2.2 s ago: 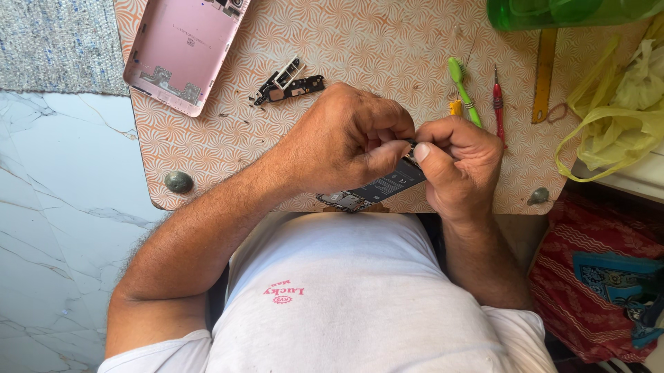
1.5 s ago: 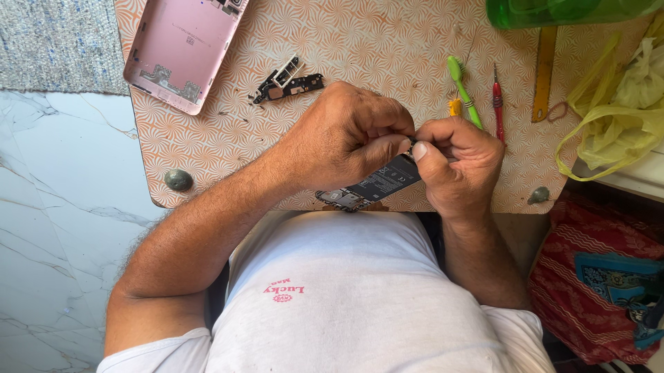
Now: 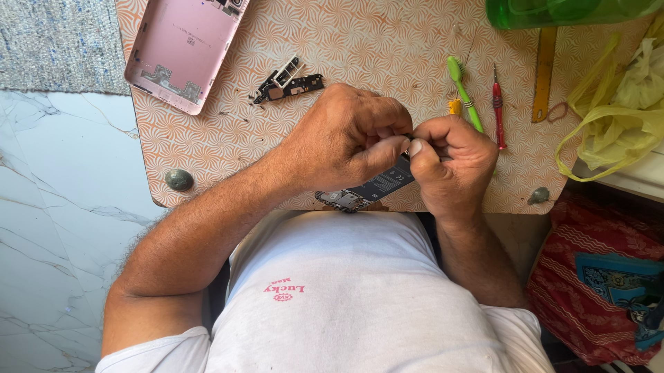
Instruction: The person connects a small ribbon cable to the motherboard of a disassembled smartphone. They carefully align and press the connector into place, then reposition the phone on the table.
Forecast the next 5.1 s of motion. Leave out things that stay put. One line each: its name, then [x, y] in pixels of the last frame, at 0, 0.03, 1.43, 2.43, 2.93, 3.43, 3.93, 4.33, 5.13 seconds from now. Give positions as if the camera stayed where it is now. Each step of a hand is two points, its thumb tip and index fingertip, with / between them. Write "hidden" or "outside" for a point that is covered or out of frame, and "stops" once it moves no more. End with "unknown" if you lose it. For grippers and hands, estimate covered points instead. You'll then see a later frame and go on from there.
opened smartphone with black battery: [369, 180] [369, 180] [379, 159] [387, 152] [385, 155] [385, 154] [384, 153] [387, 150] [423, 141]
left hand: [400, 146]/[402, 137] [402, 145]/[403, 136] [388, 142]/[401, 116] [400, 138]/[410, 124] [403, 141]/[411, 127] [402, 140]/[410, 127] [402, 139]/[410, 126] [405, 130]/[416, 119] [399, 126]/[415, 124]
right hand: [417, 140]/[415, 143] [417, 140]/[414, 143] [427, 128]/[424, 118] [445, 121]/[438, 107] [442, 119]/[436, 108] [445, 121]/[437, 106] [442, 115]/[436, 105] [445, 107]/[436, 99] [486, 118]/[493, 92]

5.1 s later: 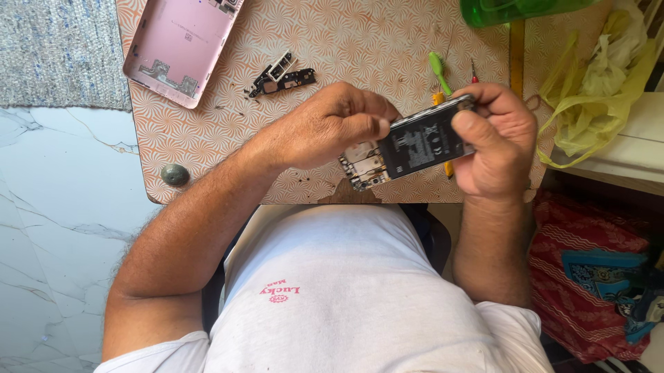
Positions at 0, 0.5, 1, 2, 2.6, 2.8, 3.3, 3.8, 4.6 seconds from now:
opened smartphone with black battery: [407, 143] [414, 140] [411, 142] [400, 140] [397, 139] stops
left hand: [384, 129]/[399, 128] [382, 136]/[397, 130] [390, 135]/[392, 134] [388, 133]/[388, 127] [382, 132]/[382, 127] stops
right hand: [464, 119]/[468, 95] [470, 119]/[474, 102] [464, 124]/[471, 101] [416, 126]/[439, 105] [429, 119]/[436, 105] [432, 118]/[432, 105] [446, 119]/[436, 104] [456, 115]/[437, 110] [447, 110]/[431, 107]

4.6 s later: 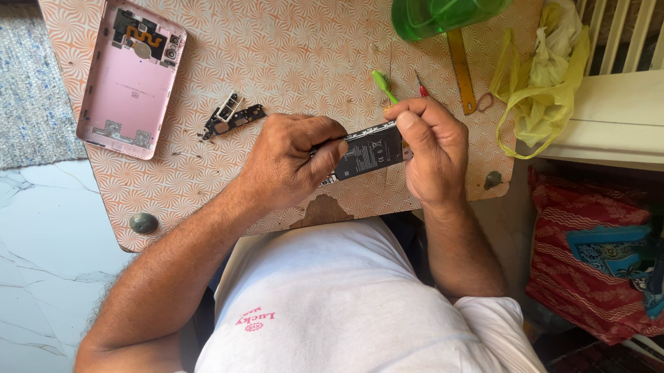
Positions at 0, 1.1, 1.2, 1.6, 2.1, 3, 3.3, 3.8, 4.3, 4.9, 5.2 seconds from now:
opened smartphone with black battery: [360, 152] [364, 117] [356, 102] [337, 101] [340, 107] [334, 111] [323, 110] [318, 112] [320, 119] [328, 117] [330, 118]
left hand: [344, 147]/[345, 142] [278, 92]/[322, 74] [315, 127]/[330, 84] [320, 120]/[323, 90] [332, 133]/[329, 85] [323, 130]/[321, 89] [316, 125]/[305, 78] [305, 130]/[284, 88] [311, 155]/[295, 142] [327, 174]/[313, 157] [332, 179]/[321, 164]
right hand: [407, 118]/[393, 116] [409, 131]/[421, 98] [388, 140]/[407, 102] [344, 179]/[383, 115] [336, 190]/[379, 127] [394, 153]/[392, 135] [419, 142]/[425, 125] [366, 173]/[367, 167] [360, 164]/[365, 154] [358, 70]/[343, 45] [355, 88]/[351, 62]

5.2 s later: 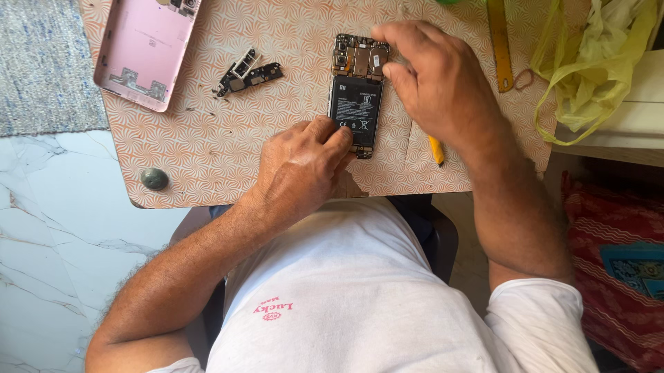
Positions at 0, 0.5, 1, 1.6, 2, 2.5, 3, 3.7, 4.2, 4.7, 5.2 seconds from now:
opened smartphone with black battery: [356, 95] [353, 101] [353, 106] [351, 105] [351, 104] [350, 103] [352, 103] [345, 105] [346, 108] [340, 107] [339, 102]
left hand: [354, 160]/[343, 144] [340, 168]/[337, 150] [334, 176]/[344, 152] [331, 173]/[342, 150] [338, 156]/[328, 118] [328, 156]/[322, 118] [342, 153]/[350, 126] [347, 165]/[351, 132] [349, 128]/[345, 97] [349, 158]/[362, 143] [337, 154]/[302, 86]
right hand: [384, 64]/[382, 34] [392, 139]/[392, 123] [378, 165]/[378, 151] [373, 169]/[373, 149] [376, 170]/[383, 141] [368, 167]/[371, 143] [369, 168]/[369, 146] [361, 173]/[364, 154] [359, 171]/[359, 154] [355, 172]/[354, 155] [352, 159]/[369, 123]

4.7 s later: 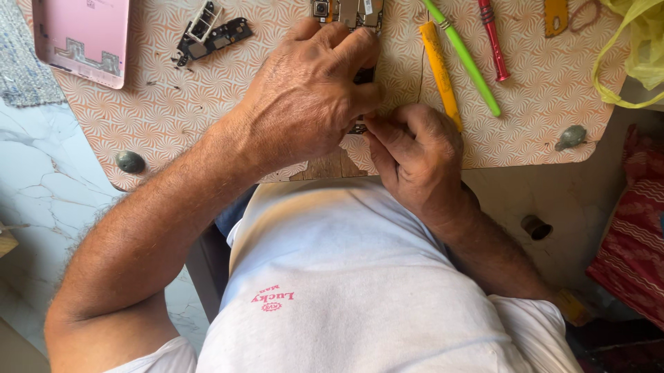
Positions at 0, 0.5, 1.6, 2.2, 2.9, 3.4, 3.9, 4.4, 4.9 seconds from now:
opened smartphone with black battery: [348, 57] [347, 50] [352, 38] [383, 52] [384, 61] [391, 58] stops
left hand: [360, 119]/[375, 101] [345, 115]/[300, 33] [347, 66]/[335, 53] [367, 76]/[372, 32] [405, 97]/[376, 40] [403, 94]/[378, 35] [407, 97]/[381, 32] [405, 95]/[372, 30] [407, 102]/[368, 31]
right hand: [369, 134]/[365, 115] [365, 119]/[385, 75] [357, 118]/[377, 80] [443, 45]/[432, 60] [429, 66]/[425, 77] [439, 68]/[430, 72] [432, 82]/[427, 74] [437, 81]/[434, 78] [438, 82]/[433, 76]

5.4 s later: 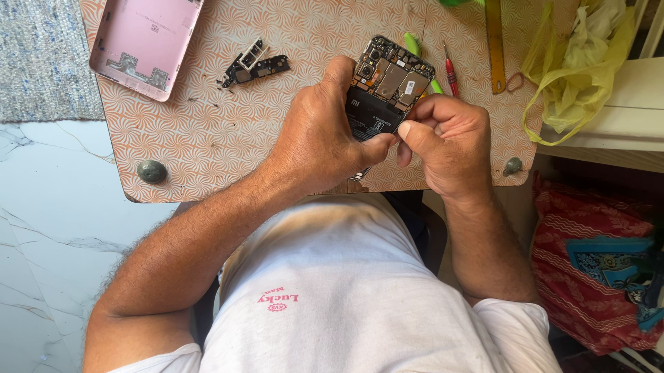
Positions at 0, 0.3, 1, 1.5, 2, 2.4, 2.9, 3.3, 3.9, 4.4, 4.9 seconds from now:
opened smartphone with black battery: [376, 110] [376, 111] [372, 109] [368, 106] [366, 107] [363, 106] [364, 103] [360, 101] [361, 97] [360, 97] [356, 93]
left hand: [388, 141]/[358, 89] [387, 142]/[356, 89] [384, 132]/[351, 93] [380, 124]/[355, 88] [380, 131]/[356, 89] [376, 129]/[353, 86] [378, 127]/[356, 82] [376, 122]/[353, 77] [377, 116]/[351, 77] [377, 116]/[353, 74] [374, 111]/[351, 46]
right hand: [406, 126]/[403, 126] [408, 125]/[403, 127] [403, 124]/[400, 119] [395, 129]/[394, 124] [392, 132]/[392, 125] [389, 138]/[386, 130] [389, 141]/[386, 128] [386, 138]/[385, 125] [389, 137]/[389, 121] [384, 140]/[386, 121] [379, 145]/[380, 127]

